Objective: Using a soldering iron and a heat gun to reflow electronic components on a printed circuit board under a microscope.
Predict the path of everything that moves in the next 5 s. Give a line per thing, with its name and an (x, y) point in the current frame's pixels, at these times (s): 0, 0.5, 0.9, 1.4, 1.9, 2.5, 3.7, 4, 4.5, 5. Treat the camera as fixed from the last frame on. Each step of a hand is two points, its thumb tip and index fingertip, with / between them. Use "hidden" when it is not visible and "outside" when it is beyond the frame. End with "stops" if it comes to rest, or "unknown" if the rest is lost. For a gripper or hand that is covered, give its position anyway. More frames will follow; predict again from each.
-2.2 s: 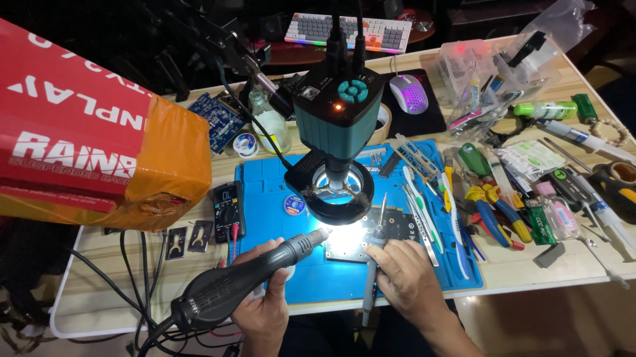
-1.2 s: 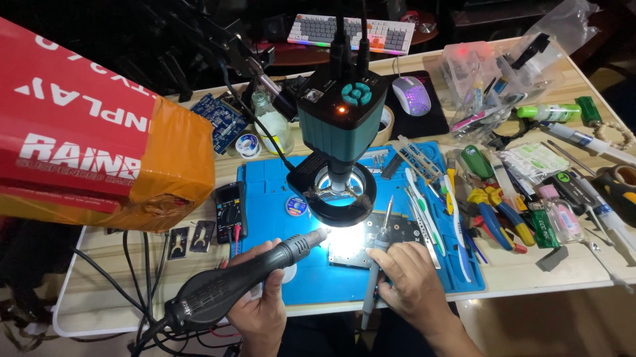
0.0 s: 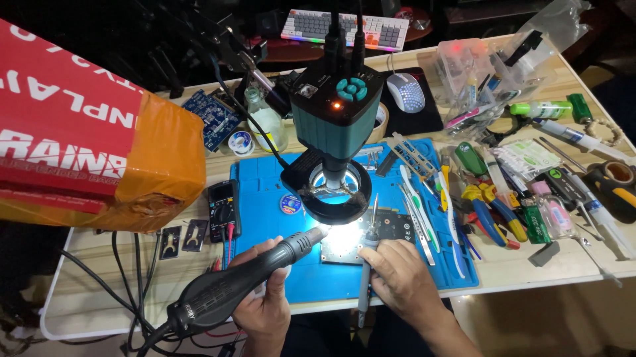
black hot air gun: (240, 282) (241, 285) (241, 288) (239, 289) (234, 290) (239, 288) (258, 293) (263, 289) (270, 287) (271, 285)
gray soldering iron: (368, 266) (366, 265) (378, 265) (372, 258) (376, 254) (395, 275) (392, 263) (390, 266) (394, 271) (394, 272)
left hand: (281, 270)/(264, 248) (284, 272)/(268, 248) (286, 275)/(271, 249) (283, 275)/(268, 251) (278, 276)/(262, 251) (282, 273)/(266, 247) (306, 271)/(279, 250) (311, 268)/(285, 247) stops
right hand: (376, 265)/(361, 249) (376, 263)/(361, 248) (367, 267)/(369, 247) (378, 264)/(368, 241) (382, 262)/(369, 240) (377, 265)/(375, 235) (371, 247)/(368, 242) (368, 250)/(365, 243) (370, 257)/(369, 245) (370, 259)/(368, 246)

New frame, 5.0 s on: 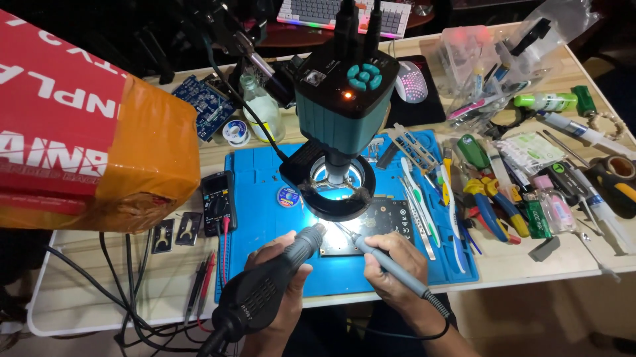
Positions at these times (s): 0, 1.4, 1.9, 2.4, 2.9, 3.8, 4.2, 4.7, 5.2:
gray soldering iron: (394, 268) (394, 268) (394, 268) (394, 267) (394, 267) (400, 255) stops
right hand: (369, 254)/(367, 241) (371, 255)/(369, 242) (370, 256)/(369, 243) (371, 255)/(368, 242) (371, 254)/(368, 242) (376, 246)/(376, 232) (378, 241)/(376, 231) stops

